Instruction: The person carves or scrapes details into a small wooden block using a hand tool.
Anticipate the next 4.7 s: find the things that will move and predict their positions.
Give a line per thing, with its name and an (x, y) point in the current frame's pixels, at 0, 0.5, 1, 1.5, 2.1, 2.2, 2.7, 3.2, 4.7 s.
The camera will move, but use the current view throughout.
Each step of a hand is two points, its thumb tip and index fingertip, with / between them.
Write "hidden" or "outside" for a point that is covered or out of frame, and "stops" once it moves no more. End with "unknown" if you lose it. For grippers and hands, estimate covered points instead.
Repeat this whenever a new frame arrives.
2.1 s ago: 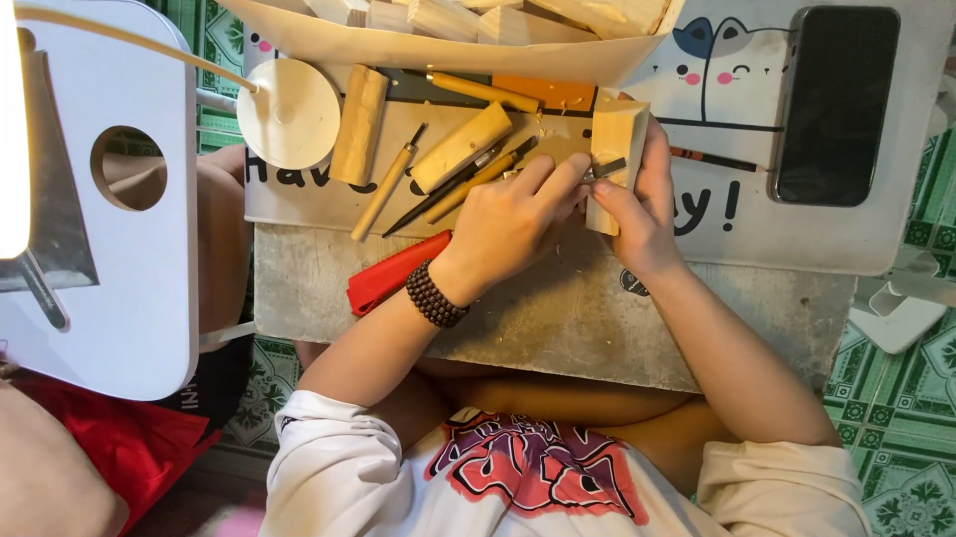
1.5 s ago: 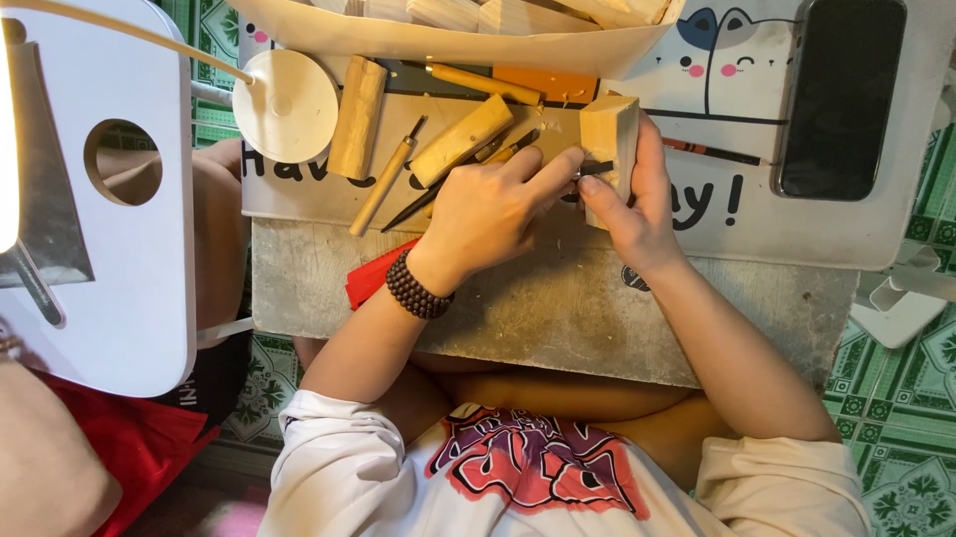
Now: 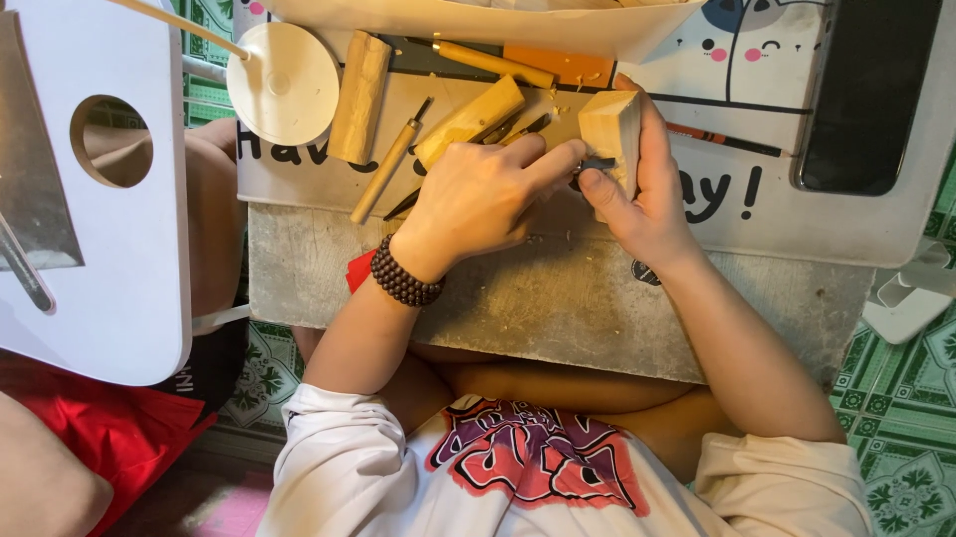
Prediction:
wooden-handled flat chisel: (586, 166) (586, 163) (581, 162) (582, 160) (595, 151) (597, 151) (604, 150) (582, 165) (605, 145)
left hand: (539, 186)/(574, 142) (540, 183)/(575, 141) (528, 188)/(563, 141) (533, 192)/(567, 141) (563, 171)/(576, 130) (570, 168)/(580, 131) (563, 183)/(589, 130) (528, 210)/(563, 147) (568, 168)/(585, 132)
right hand: (587, 172)/(623, 83) (587, 171)/(622, 87) (577, 164)/(618, 90) (576, 163)/(615, 96) (595, 158)/(625, 91) (598, 158)/(618, 96) (603, 158)/(625, 96) (575, 169)/(619, 97) (608, 153)/(620, 95)

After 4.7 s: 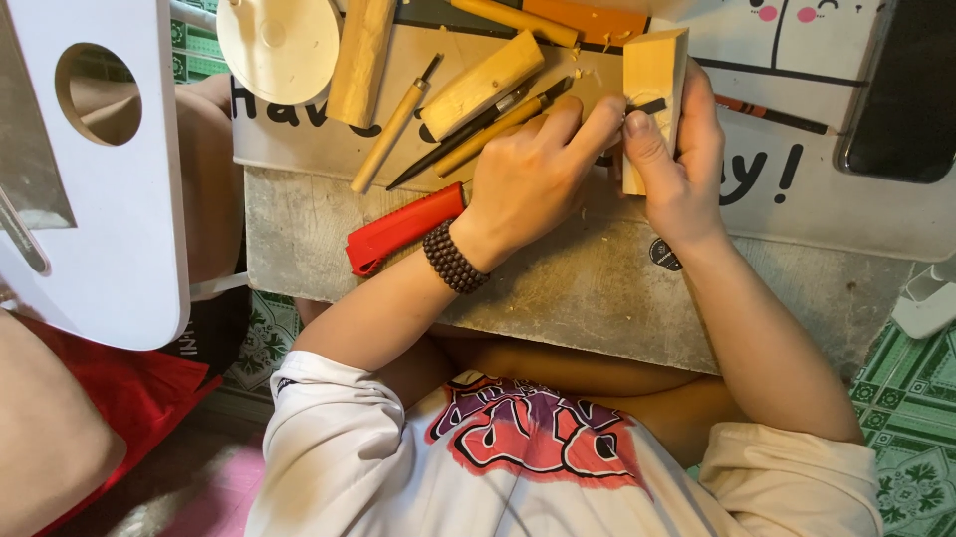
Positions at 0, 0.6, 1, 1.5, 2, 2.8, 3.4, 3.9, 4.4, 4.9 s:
wooden block with a sketched face: (653, 101) (652, 103) (713, 90) (713, 88) (713, 80) (678, 79) (671, 90) (648, 96) (648, 108) (645, 113)
wooden-handled flat chisel: (633, 110) (630, 120) (554, 102) (572, 124) (555, 129) stops
red utility knife: (406, 228) (406, 228) (406, 228) (406, 228) (550, 175) (624, 155) (619, 148) (619, 137) (605, 152) (589, 177)
left hand: (590, 136)/(612, 95) (572, 155)/(607, 104) (537, 128)/(533, 103) (567, 148)/(557, 117) (536, 180)/(545, 133) (622, 162)/(642, 98) (613, 168)/(633, 100) (618, 150)/(621, 122) (617, 145)/(622, 138) (615, 146)/(615, 148)
right hand: (636, 119)/(654, 53) (628, 131)/(659, 51) (704, 100)/(734, 28) (704, 95)/(742, 24) (681, 104)/(721, 33) (631, 136)/(688, 25) (603, 156)/(686, 32) (636, 149)/(667, 37) (635, 156)/(674, 27) (633, 161)/(659, 29)

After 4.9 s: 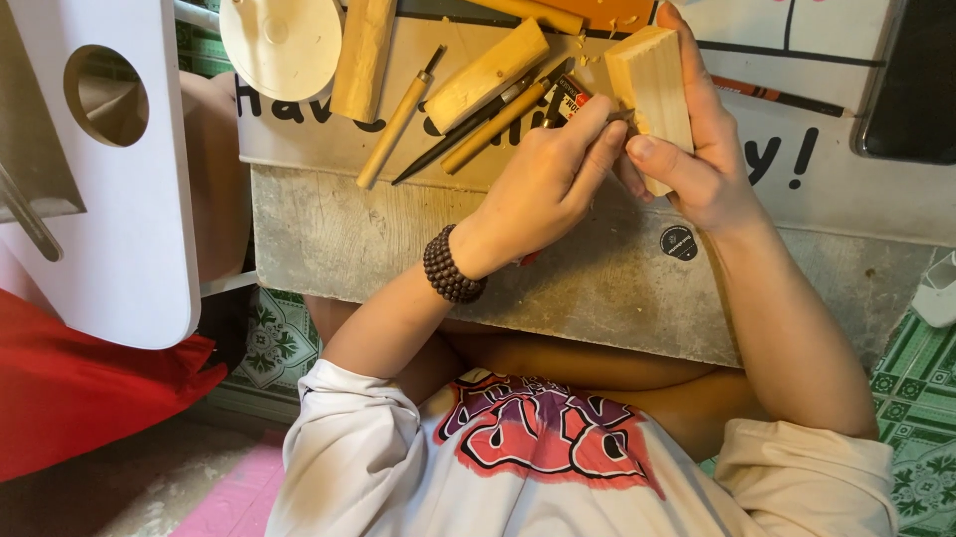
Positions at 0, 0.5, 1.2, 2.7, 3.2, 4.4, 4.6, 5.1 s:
red utility knife: (592, 167) (553, 231) (559, 222) (548, 241) (547, 242) (527, 240) stops
left hand: (620, 136)/(620, 139) (616, 130)/(617, 157) (617, 122)/(624, 165) (616, 121)/(623, 136) (616, 122)/(628, 133) (624, 126)/(630, 112) (626, 129)/(632, 118) (628, 126)/(637, 118)
right hand: (640, 152)/(666, 14) (646, 154)/(657, 16) (657, 145)/(647, 11) (662, 132)/(632, 24) (661, 130)/(634, 25) (664, 133)/(629, 31) (669, 133)/(629, 36) (680, 114)/(636, 41)

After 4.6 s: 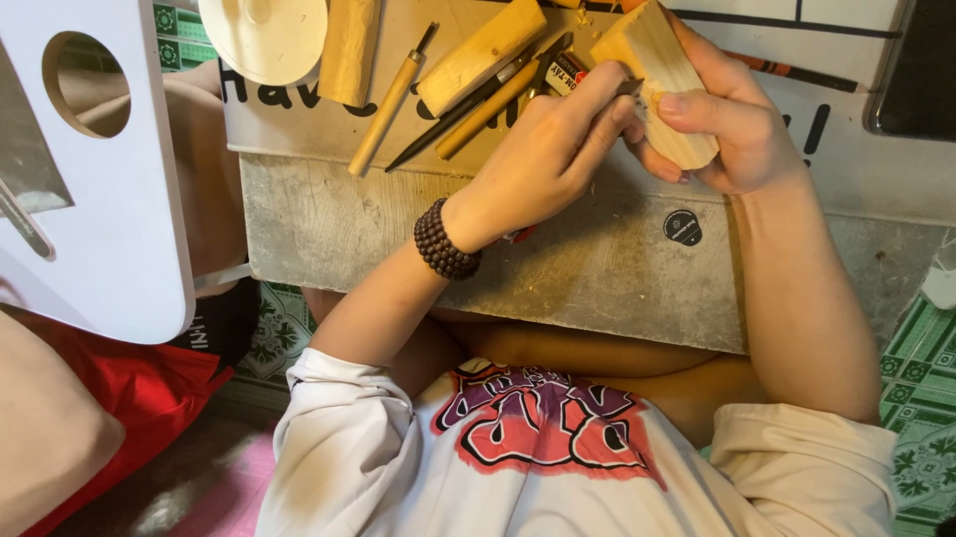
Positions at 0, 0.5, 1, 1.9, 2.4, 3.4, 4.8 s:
wooden block with a sketched face: (659, 82) (664, 81) (668, 85) (727, 116) (713, 135) (712, 97) (653, 86)
red utility knife: (523, 231) (529, 228) (534, 231) (609, 195) (649, 176) (589, 236) (580, 242)
left hand: (625, 111)/(632, 99) (628, 108)/(637, 98) (630, 107)/(646, 90) (652, 185)/(666, 157) (649, 185)/(684, 146) (653, 163)/(657, 172) (635, 137)/(651, 185)
right hand: (671, 114)/(629, 11) (682, 94)/(636, 16) (713, 55)/(635, 23) (812, 79)/(774, 61) (776, 86)/(751, 100) (819, 52)/(787, 38) (725, 104)/(699, 18)

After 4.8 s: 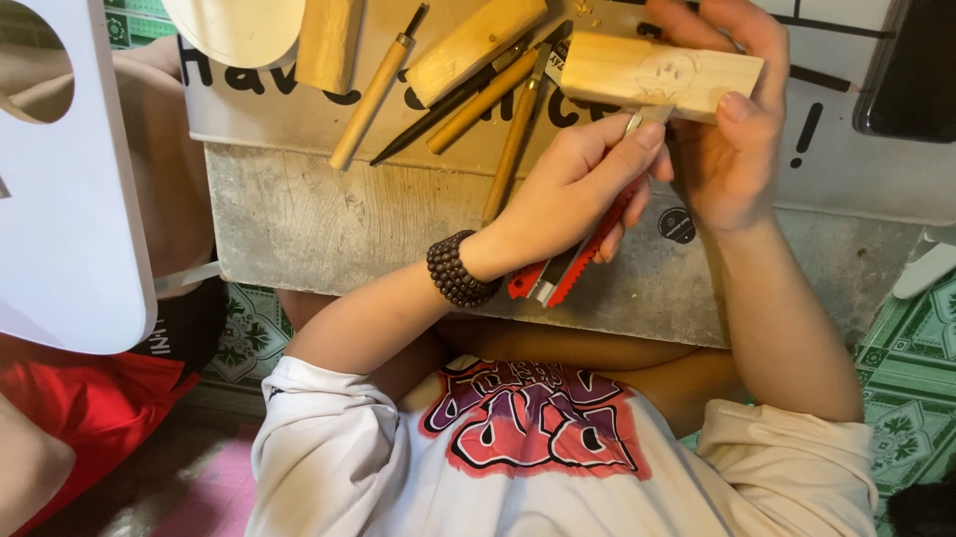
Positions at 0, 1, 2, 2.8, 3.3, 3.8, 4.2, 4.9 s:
wooden block with a sketched face: (662, 78) (646, 63) (645, 65) (659, 58) (651, 56) (677, 45) (703, 24) (678, 49)
red utility knife: (583, 242) (575, 233) (577, 226) (570, 247) (599, 137) (578, 128) (656, 115) (600, 186)
left hand: (646, 133)/(657, 182) (631, 122)/(642, 170) (637, 122)/(640, 174) (646, 135)/(645, 174) (649, 129)/(639, 81) (634, 101)/(628, 79) (661, 133)/(655, 146) (656, 128)/(649, 150)
right hand: (738, 100)/(714, 5) (660, 115)/(691, 43) (642, 110)/(684, 41) (646, 107)/(708, 35) (646, 102)/(711, 49) (669, 100)/(736, 33) (697, 94)/(761, 9) (687, 110)/(733, 35)

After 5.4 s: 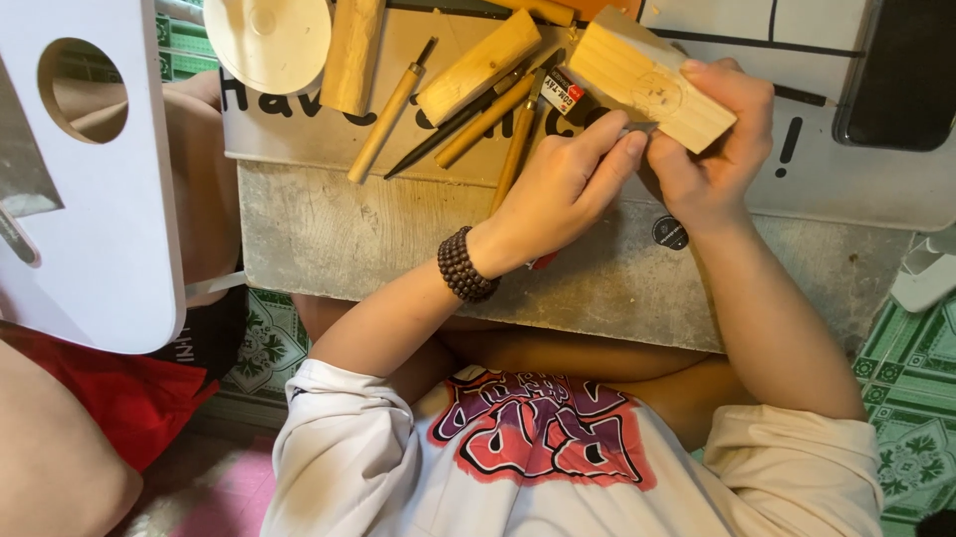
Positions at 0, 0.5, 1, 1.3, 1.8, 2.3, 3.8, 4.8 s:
wooden block with a sketched face: (651, 81) (644, 84) (648, 91) (651, 91) (645, 105) (644, 107) (651, 98) (638, 94)
red utility knife: (586, 203) (630, 129) (637, 130) (640, 131) (641, 139) (642, 142) hidden hidden
left hand: (637, 148)/(627, 162) (633, 146)/(629, 145) (636, 152)/(637, 142) (636, 152)/(632, 142) (636, 158)/(624, 138) (634, 161)/(615, 141) (639, 159)/(622, 157) (607, 155)/(604, 150)
right hand: (666, 131)/(693, 76) (661, 127)/(682, 74) (675, 138)/(688, 76) (676, 136)/(692, 73) (668, 135)/(677, 86) (669, 139)/(679, 91) (675, 149)/(700, 88) (656, 132)/(676, 88)

